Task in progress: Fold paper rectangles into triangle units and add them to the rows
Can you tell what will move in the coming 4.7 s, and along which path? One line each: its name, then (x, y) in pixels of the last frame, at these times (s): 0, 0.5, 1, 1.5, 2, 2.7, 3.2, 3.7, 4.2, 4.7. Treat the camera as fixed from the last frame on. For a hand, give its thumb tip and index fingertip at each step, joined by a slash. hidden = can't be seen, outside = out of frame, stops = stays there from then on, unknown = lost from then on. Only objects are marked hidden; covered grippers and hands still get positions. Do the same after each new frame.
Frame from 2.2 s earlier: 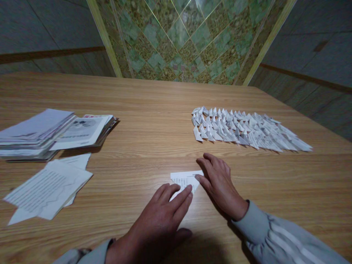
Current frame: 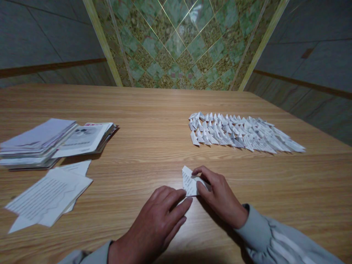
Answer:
folded printed paper: (190, 184) (182, 191) (178, 202) (181, 199) (182, 199) stops
left hand: (183, 213)/(192, 202) (176, 200)/(184, 195) (173, 196)/(183, 194) (184, 215)/(184, 204) (181, 212)/(180, 207) (182, 212)/(183, 204) (181, 210)/(183, 205) (181, 211)/(181, 205) (177, 203)/(178, 209) (176, 203)/(177, 205)
right hand: (199, 183)/(192, 179) (188, 193)/(180, 195) (187, 204)/(184, 197) (186, 203)/(190, 201) (188, 202)/(190, 201) (195, 193)/(198, 197) (187, 198)/(191, 201) (189, 198)/(190, 201) (186, 199)/(190, 200) (194, 193)/(195, 197)

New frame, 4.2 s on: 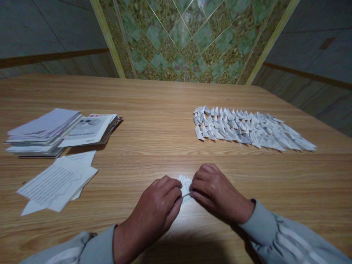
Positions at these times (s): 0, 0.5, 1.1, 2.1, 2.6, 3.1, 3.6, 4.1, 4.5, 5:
folded printed paper: (185, 190) (186, 190) (186, 190) (186, 190) (184, 190) (184, 190) (185, 199) (183, 203) (183, 205) (184, 207)
left hand: (181, 196)/(182, 201) (180, 195)/(181, 198) (177, 191)/(180, 193) (168, 209)/(177, 199) (176, 203)/(175, 201) (175, 196)/(178, 186) (176, 195)/(180, 197) (176, 195)/(179, 190) (176, 195)/(179, 195) (178, 200)/(178, 202)
right hand: (190, 193)/(193, 194) (198, 187)/(199, 191) (195, 186)/(200, 184) (201, 195)/(202, 199) (199, 190)/(201, 192) (197, 190)/(194, 187) (198, 182)/(192, 189) (189, 198)/(189, 193) (187, 200)/(185, 193) (186, 200)/(194, 204)

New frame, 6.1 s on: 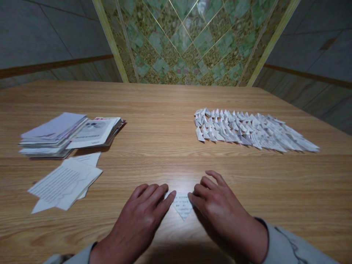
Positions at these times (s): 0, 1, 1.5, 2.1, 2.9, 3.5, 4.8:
folded printed paper: (182, 205) (184, 215) (187, 217) (187, 221) (190, 205) (187, 196) (189, 181)
left hand: (166, 203)/(176, 195) (183, 207)/(181, 206) (182, 206)/(179, 205) (181, 213)/(183, 207) (185, 194)/(184, 201) (177, 181)/(175, 194) (194, 193)/(192, 182)
right hand: (192, 202)/(194, 204) (185, 209)/(189, 205) (188, 212)/(188, 205) (190, 214)/(189, 209) (187, 195)/(191, 197) (197, 187)/(200, 194) (192, 184)/(183, 176)

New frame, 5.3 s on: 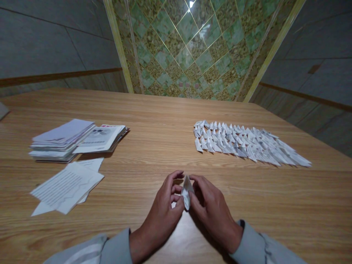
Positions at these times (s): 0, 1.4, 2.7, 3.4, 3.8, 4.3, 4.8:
folded printed paper: (187, 193) (188, 199) (193, 194) (194, 193) (196, 187) (194, 187) (193, 191)
left hand: (186, 196)/(184, 175) (184, 194)/(188, 182) (191, 193)/(187, 187) (194, 196)/(189, 199) (191, 190)/(191, 193) (192, 195)/(186, 193) (182, 191)/(186, 195)
right hand: (190, 192)/(184, 181) (191, 186)/(191, 193) (195, 183)/(197, 192) (196, 183)/(195, 189) (191, 191)/(192, 180) (191, 190)/(190, 177) (189, 195)/(190, 185)

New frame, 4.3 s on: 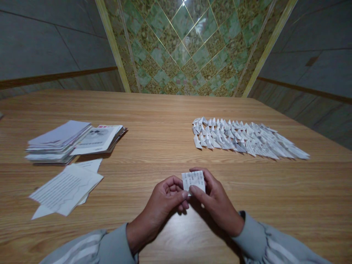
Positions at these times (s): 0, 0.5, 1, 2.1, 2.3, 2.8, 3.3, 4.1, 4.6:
folded printed paper: (194, 183) (193, 188) (191, 192) (192, 188) (192, 189) (194, 196) (188, 207) (193, 193) (193, 192)
left hand: (192, 192)/(185, 190) (181, 188)/(186, 191) (186, 191)/(187, 193) (187, 192)/(186, 194) (187, 190)/(185, 194) (187, 190)/(183, 196) (189, 191)/(188, 198) (187, 189)/(185, 196) (186, 184)/(183, 194)
right hand: (190, 187)/(190, 174) (188, 192)/(190, 182) (187, 194)/(188, 194) (191, 189)/(191, 196) (193, 188)/(192, 189) (194, 185)/(192, 186) (190, 191)/(191, 194) (200, 181)/(201, 190) (200, 179)/(202, 189)

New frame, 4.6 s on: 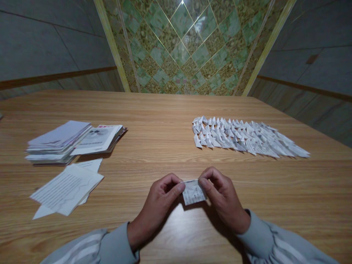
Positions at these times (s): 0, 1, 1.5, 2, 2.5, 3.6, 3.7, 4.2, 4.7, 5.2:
folded printed paper: (194, 191) (197, 184) (192, 181) (189, 193) stops
left hand: (187, 184)/(184, 194) (192, 194)/(192, 197) (179, 181)/(183, 173) (188, 200)/(186, 197) (188, 198)/(186, 196) (184, 188)/(182, 192) (184, 188)/(182, 192) (184, 187)/(181, 190) (182, 188)/(180, 189) (187, 189)/(189, 189)
right hand: (201, 178)/(202, 188) (204, 171)/(206, 180) (199, 183)/(197, 186) (191, 201)/(192, 199) (197, 197)/(195, 199) (198, 191)/(201, 192) (198, 190)/(201, 192) (199, 188)/(203, 193) (199, 189)/(203, 191) (197, 192)/(197, 193)

